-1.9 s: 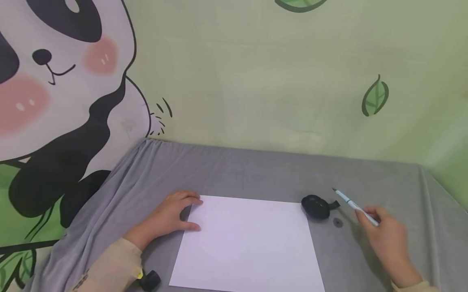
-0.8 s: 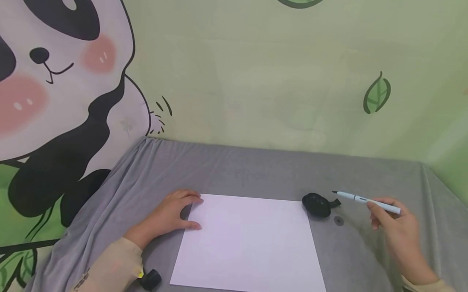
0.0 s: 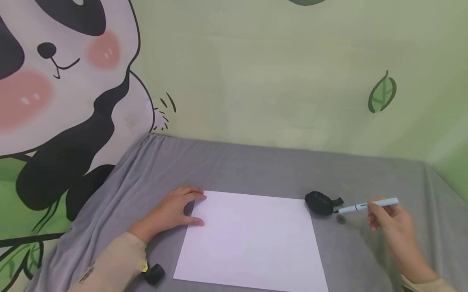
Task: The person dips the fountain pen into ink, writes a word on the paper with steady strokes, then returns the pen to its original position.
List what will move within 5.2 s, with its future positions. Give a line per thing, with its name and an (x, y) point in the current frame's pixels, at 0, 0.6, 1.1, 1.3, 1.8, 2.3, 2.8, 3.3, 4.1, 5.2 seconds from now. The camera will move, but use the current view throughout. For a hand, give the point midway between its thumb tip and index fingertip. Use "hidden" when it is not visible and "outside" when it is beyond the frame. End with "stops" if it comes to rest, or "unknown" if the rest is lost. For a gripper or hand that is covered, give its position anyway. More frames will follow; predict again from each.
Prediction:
light blue fountain pen: (366, 206) (368, 199) (364, 191) (359, 191) (349, 194) (344, 198) (341, 200) (339, 202) (340, 205) (344, 202)
right hand: (355, 198) (357, 192) (349, 184) (344, 183) (335, 186) (331, 190) (326, 194) (321, 196) stops

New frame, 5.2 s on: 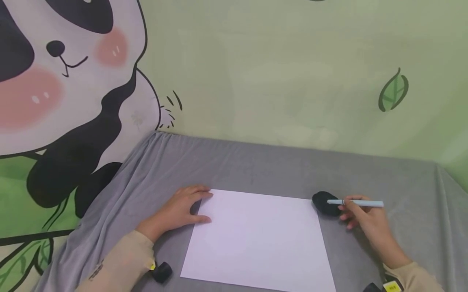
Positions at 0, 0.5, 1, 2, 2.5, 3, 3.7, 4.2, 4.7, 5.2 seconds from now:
light blue fountain pen: (353, 203) (361, 198) (363, 189) (327, 179) (302, 184) (286, 195) (282, 205) (278, 207) stops
right hand: (332, 197) (336, 190) (333, 186) (302, 177) (280, 185) (265, 193) (258, 202) stops

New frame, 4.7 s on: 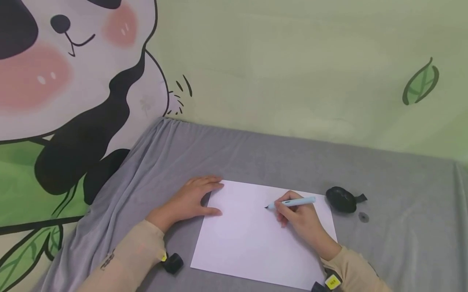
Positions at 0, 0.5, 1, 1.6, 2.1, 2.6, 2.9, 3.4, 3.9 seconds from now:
light blue fountain pen: (290, 204) (291, 203) (292, 203) (293, 203) (295, 202) (297, 203) (299, 203) (302, 202) (305, 202)
right hand: (270, 201) (270, 201) (271, 200) (274, 199) (276, 199) (278, 199) (279, 199) (282, 198) (284, 197)

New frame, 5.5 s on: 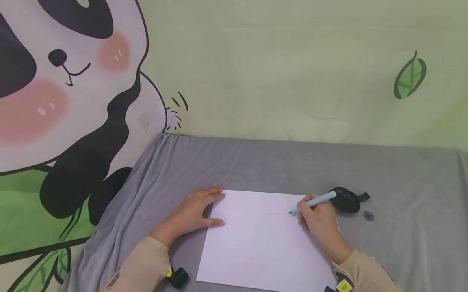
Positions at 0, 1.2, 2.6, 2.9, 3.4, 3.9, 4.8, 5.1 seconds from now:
light blue fountain pen: (312, 203) (314, 202) (305, 201) (303, 202) (301, 203) stops
right hand: (292, 200) (295, 200) (281, 196) (280, 198) (278, 200) stops

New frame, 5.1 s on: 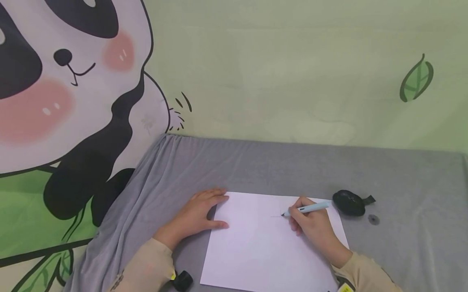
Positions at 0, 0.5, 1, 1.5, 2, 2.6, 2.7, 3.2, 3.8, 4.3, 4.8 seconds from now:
light blue fountain pen: (306, 209) (305, 211) (305, 212) (304, 214) (302, 216) (299, 219) (299, 219) (298, 220) stops
right hand: (283, 206) (283, 208) (283, 210) (282, 212) (279, 215) (277, 216) (277, 217) (275, 218) stops

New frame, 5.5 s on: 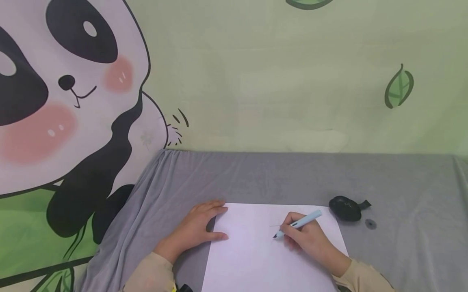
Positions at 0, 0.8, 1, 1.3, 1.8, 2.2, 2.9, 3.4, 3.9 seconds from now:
light blue fountain pen: (298, 225) (304, 217) (304, 217) (303, 217) (303, 218) (304, 218) (305, 219) (306, 220) (308, 222)
right hand: (275, 222) (282, 215) (282, 214) (281, 214) (281, 215) (282, 216) (284, 217) stops

